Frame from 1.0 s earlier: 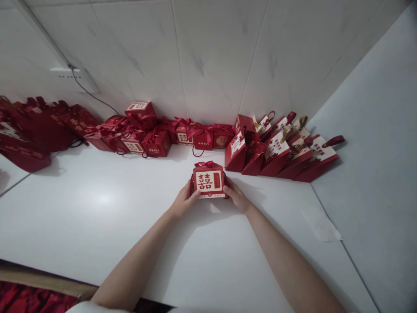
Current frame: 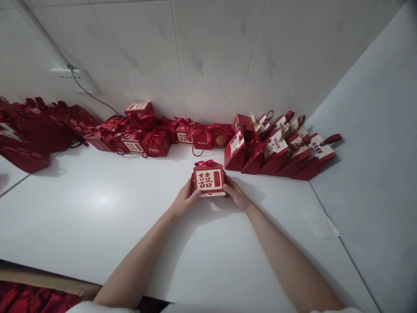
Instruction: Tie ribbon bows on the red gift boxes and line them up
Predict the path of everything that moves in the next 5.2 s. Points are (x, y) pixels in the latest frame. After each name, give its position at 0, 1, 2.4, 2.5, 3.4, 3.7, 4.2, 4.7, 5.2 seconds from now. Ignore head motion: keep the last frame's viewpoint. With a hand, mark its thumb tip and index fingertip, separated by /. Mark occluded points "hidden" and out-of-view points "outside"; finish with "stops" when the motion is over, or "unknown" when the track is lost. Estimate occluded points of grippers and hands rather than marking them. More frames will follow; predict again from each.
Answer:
left hand: (201, 189)/(200, 174) (201, 190)/(199, 174) (200, 190)/(199, 176) (200, 191)/(199, 176) (200, 191)/(199, 174) (200, 190)/(197, 172) (204, 195)/(192, 169) (194, 185)/(195, 173) (195, 184)/(194, 173)

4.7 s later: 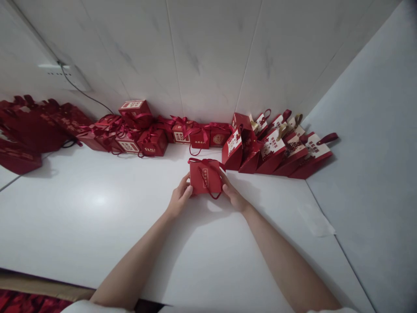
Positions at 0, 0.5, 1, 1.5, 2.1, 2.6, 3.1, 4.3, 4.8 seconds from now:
red gift box with cream double-happiness label: (205, 177) (205, 175) (197, 174) (194, 172) (195, 182) (189, 176) (180, 174) (200, 186) (203, 179)
left hand: (191, 186)/(192, 174) (191, 185)/(191, 174) (194, 189)/(184, 169) (182, 179)/(193, 176) (182, 177)/(189, 170) (174, 174)/(189, 182) (170, 176)/(191, 179) unknown
right hand: (222, 184)/(215, 167) (217, 187)/(217, 167) (227, 182)/(215, 172) (214, 193)/(211, 174) (225, 185)/(214, 180) (222, 186)/(210, 186) (221, 186)/(211, 185) (219, 184)/(215, 179) (219, 181)/(219, 175)

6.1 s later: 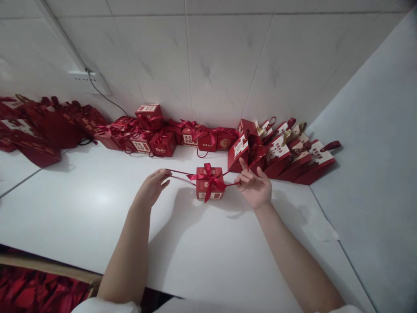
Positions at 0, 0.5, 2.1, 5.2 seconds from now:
red gift box with cream double-happiness label: (210, 183) (205, 177) (192, 205) hidden
left hand: (168, 171)/(168, 174) (154, 168)/(152, 171) (189, 210)/(193, 176) unknown
right hand: (256, 168)/(249, 162) (259, 165)/(258, 164) (225, 184)/(221, 183) (218, 191)/(216, 192)

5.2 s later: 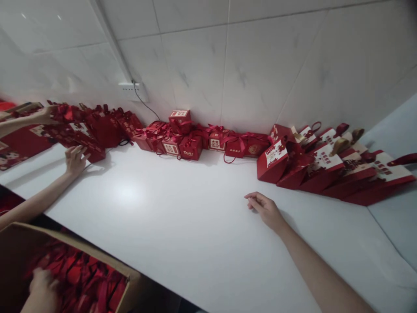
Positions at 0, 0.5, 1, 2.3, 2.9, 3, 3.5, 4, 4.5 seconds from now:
plain red gift box with gold lettering and ribbon bow: (235, 146) (235, 146) (235, 146) (235, 183) (231, 190) (231, 191) (233, 192) (237, 197) (237, 197)
right hand: (250, 198)/(246, 198) (249, 197)/(245, 198) (249, 197)/(245, 198) (250, 196)/(245, 196) (250, 196)/(246, 197) (251, 195)/(246, 196) (252, 196)/(248, 197) (254, 195)/(250, 196) (256, 181)/(251, 191)

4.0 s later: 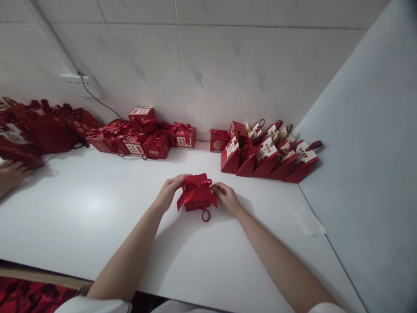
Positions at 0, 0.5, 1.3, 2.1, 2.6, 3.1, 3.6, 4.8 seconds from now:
plain red gift box with gold lettering and ribbon bow: (198, 192) (196, 191) (192, 196) (195, 202) stops
left hand: (184, 177)/(192, 180) (185, 179)/(187, 191) (195, 192)/(186, 196) (199, 200)/(191, 203) (198, 197)/(192, 202) (193, 187)/(194, 197) (185, 179)/(194, 187) (193, 191)/(183, 200)
right hand: (213, 188)/(210, 190) (211, 175)/(208, 185) (202, 187)/(210, 195) (204, 181)/(210, 194) (201, 193)/(210, 197) (204, 188)/(207, 198) (208, 190)/(211, 199) (208, 199)/(210, 201)

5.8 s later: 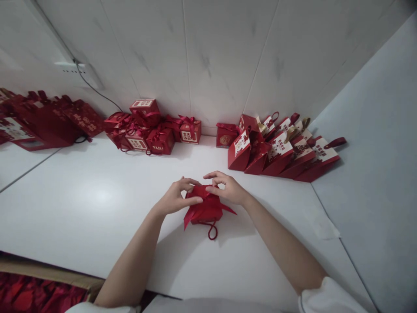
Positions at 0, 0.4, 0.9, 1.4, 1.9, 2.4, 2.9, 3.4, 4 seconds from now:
left hand: (202, 199)/(193, 201) (203, 195)/(185, 197) (191, 182)/(193, 181) (203, 194)/(201, 184) (204, 194)/(202, 189) (204, 193)/(202, 188) (204, 194)/(202, 188) (205, 194)/(202, 189) (205, 191)/(200, 181)
right hand: (207, 188)/(215, 194) (209, 190)/(215, 189) (223, 175)/(221, 177) (215, 208)/(209, 206) (221, 220)/(217, 228) (219, 221)/(201, 201) (227, 223)/(215, 222) (223, 219)/(216, 223) (228, 217)/(224, 214)

